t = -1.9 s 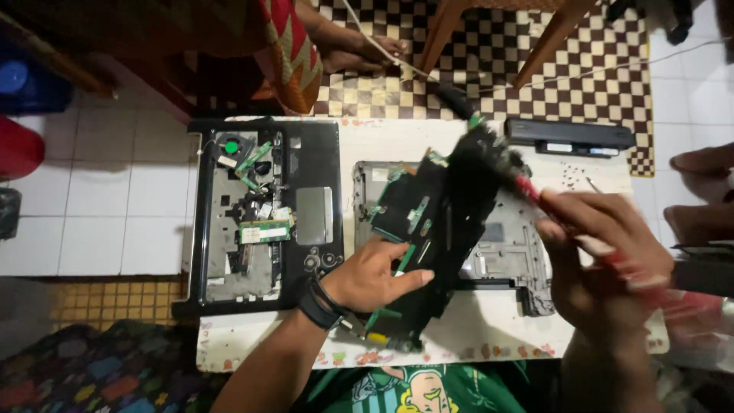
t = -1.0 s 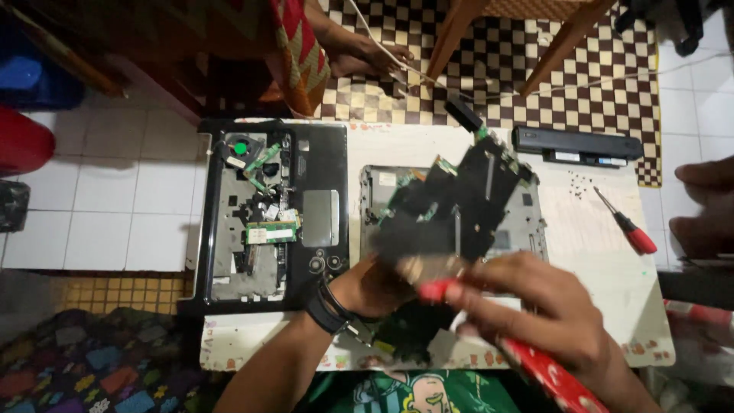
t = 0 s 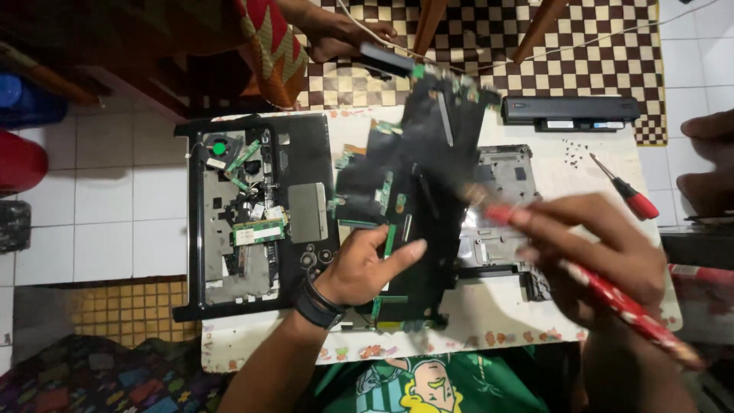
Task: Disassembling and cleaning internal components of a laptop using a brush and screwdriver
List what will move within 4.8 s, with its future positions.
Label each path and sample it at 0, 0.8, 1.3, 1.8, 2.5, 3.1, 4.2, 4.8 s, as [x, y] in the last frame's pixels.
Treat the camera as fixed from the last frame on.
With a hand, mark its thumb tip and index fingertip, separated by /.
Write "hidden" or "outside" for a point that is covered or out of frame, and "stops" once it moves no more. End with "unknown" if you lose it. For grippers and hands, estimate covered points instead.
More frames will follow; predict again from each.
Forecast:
black and green laptop motherboard: [419, 197] [371, 180] [432, 210] [459, 228] [456, 230] [451, 223] [398, 188] [395, 184]
red-handled paintbrush: [539, 235] [479, 384] [572, 309] [468, 288] [448, 292] [454, 286] [656, 234] [629, 253]
left hand: [418, 248]/[384, 261] [361, 203]/[351, 237] [427, 261]/[429, 260] [428, 291]/[400, 294] [416, 297]/[413, 271] [417, 293]/[410, 262] [403, 237]/[408, 231] [393, 241]/[374, 245]
right hand: [534, 278]/[511, 228] [523, 402]/[495, 368] [567, 313]/[518, 248] [487, 286]/[445, 223] [466, 277]/[428, 224] [467, 277]/[426, 221] [607, 235]/[599, 203] [582, 251]/[596, 227]

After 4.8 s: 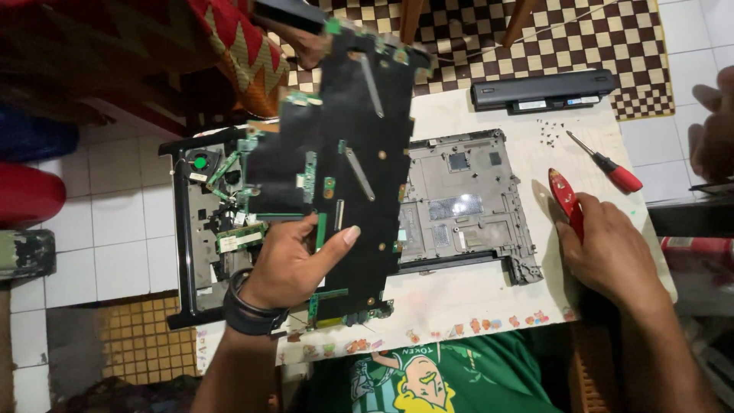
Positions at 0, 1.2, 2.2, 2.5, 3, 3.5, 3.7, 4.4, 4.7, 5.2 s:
black and green laptop motherboard: [350, 178] [356, 197] [424, 241] [430, 221] [430, 209] [457, 187] [426, 194] [395, 213] [430, 223] [470, 193]
red-handled paintbrush: [577, 224] [605, 252] stops
left hand: [352, 233]/[336, 238] [345, 263]/[341, 269] [309, 179]/[385, 197] [256, 177]/[341, 177] [332, 209]/[315, 183] [321, 214]/[308, 182] [375, 257]/[373, 215] [366, 228]/[379, 202] [414, 221]/[429, 203] [324, 174]/[314, 144]
right hand: [563, 227]/[577, 203] [582, 204]/[587, 175] [547, 184]/[541, 197] [550, 174]/[538, 185] [533, 173]/[521, 175] [605, 173]/[588, 190] [571, 220]/[565, 229] [557, 210]/[515, 196] [504, 192]/[487, 189] [558, 163]/[557, 192]

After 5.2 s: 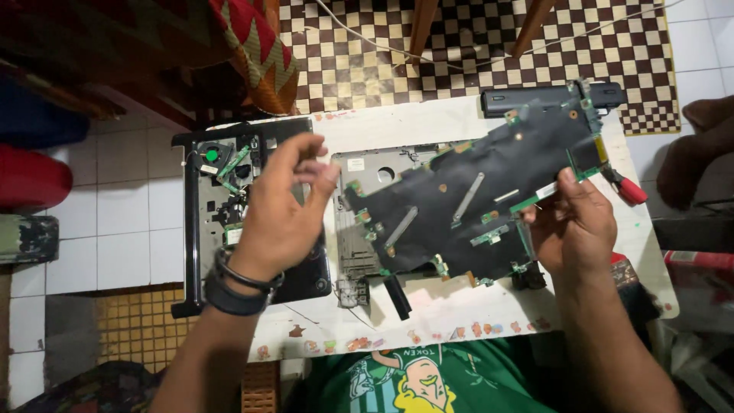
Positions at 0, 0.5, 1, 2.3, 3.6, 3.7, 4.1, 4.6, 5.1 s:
black and green laptop motherboard: [476, 197] [483, 184] [476, 185] [426, 193] [463, 220] [446, 212] [433, 202] [429, 201] [423, 208]
left hand: [336, 169]/[326, 140] [366, 218]/[360, 188] [362, 223]/[348, 179] [313, 190]/[307, 169] [314, 241]/[312, 223] [320, 235]/[320, 220] [317, 226]/[332, 218] [305, 224]/[337, 214] [319, 221]/[342, 215]
right hand: [564, 171]/[562, 199] [564, 170]/[562, 194] [562, 175]/[553, 192] [594, 203]/[582, 184] [641, 229]/[650, 199] [623, 232]/[626, 198] [563, 239]/[571, 221] [540, 246]/[552, 227] [526, 242]/[534, 227]

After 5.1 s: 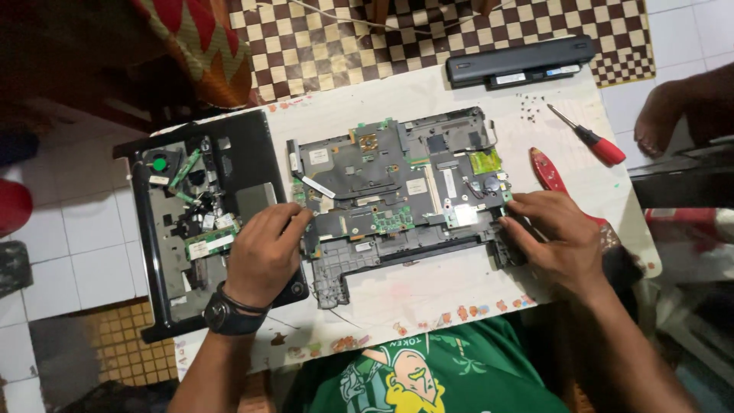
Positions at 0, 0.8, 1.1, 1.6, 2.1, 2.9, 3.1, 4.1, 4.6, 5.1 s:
small wired connector: hidden hidden [182, 217] [175, 212] [171, 213] [293, 231] [354, 228] [430, 229] [427, 227] [431, 222]
left hand: [284, 223]/[308, 214] [166, 225]/[159, 209] [186, 221]/[177, 204] [180, 221]/[183, 211] [175, 222]/[180, 214] [280, 244]/[295, 226] [342, 248]/[354, 231] [431, 250]/[425, 238] [426, 234]/[418, 221] [430, 243]/[428, 204]
right hand: [505, 219]/[511, 203] [517, 224]/[521, 205] [520, 224]/[521, 206] [524, 217]/[527, 202] [523, 217]/[525, 199] [520, 218]/[525, 192] [460, 254]/[458, 227] [428, 254]/[436, 239] [428, 244]/[434, 228] [454, 233]/[450, 217]

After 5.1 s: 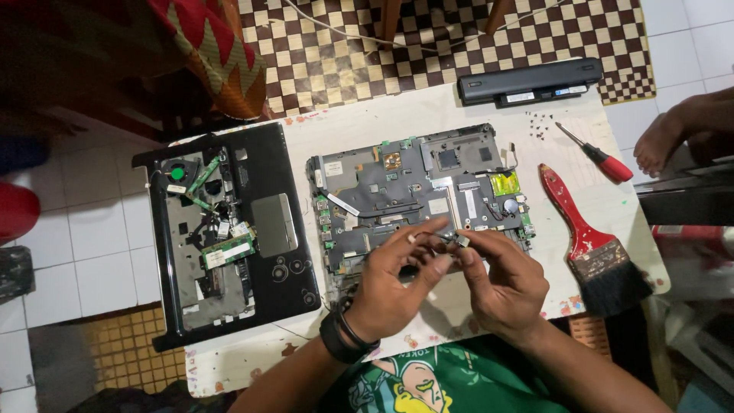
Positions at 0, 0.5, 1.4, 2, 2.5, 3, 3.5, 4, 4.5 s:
small wired connector: [445, 240] [436, 250] [440, 254] stops
left hand: [445, 261]/[443, 222] [427, 248]/[434, 239] [433, 254]/[438, 253] [437, 257]/[443, 259] stops
right hand: [468, 250]/[464, 235] [450, 263]/[440, 239] [444, 267]/[448, 246] [449, 268]/[447, 258] [449, 268]/[445, 261] [444, 266]/[446, 258] [444, 267]/[442, 257] [448, 266]/[448, 260] [445, 267]/[448, 262]

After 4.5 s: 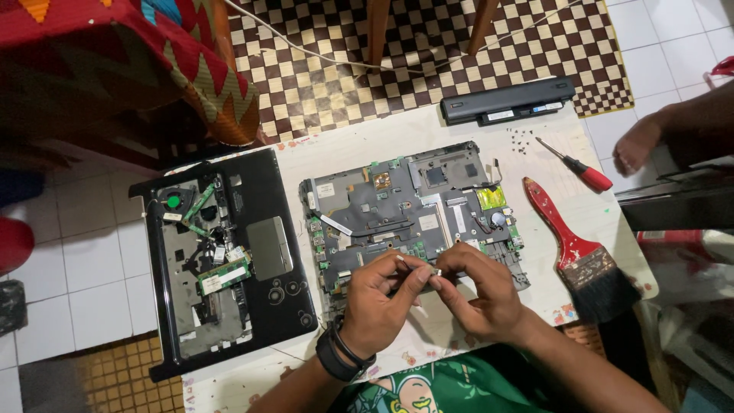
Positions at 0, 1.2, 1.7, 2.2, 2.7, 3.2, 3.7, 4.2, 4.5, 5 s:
small wired connector: [434, 271] [434, 272] [434, 271] [436, 273] [437, 272] [436, 269] [493, 243] [517, 257] [509, 254] [505, 251]
left hand: [426, 271]/[431, 274] [428, 272]/[433, 275] [427, 272]/[433, 273] [427, 273]/[432, 275] [429, 274]/[430, 279] [431, 272]/[430, 279] [434, 272]/[435, 271] [457, 283]/[452, 264] [479, 259]/[479, 241] [484, 246]/[487, 236]
right hand: [435, 281]/[438, 276] [439, 281]/[442, 278] [436, 283]/[439, 281] [438, 283]/[440, 279] [442, 282]/[444, 278] [435, 287]/[436, 267] [508, 254]/[504, 238] [525, 272]/[525, 253] [525, 270]/[522, 253] [521, 267]/[516, 254]

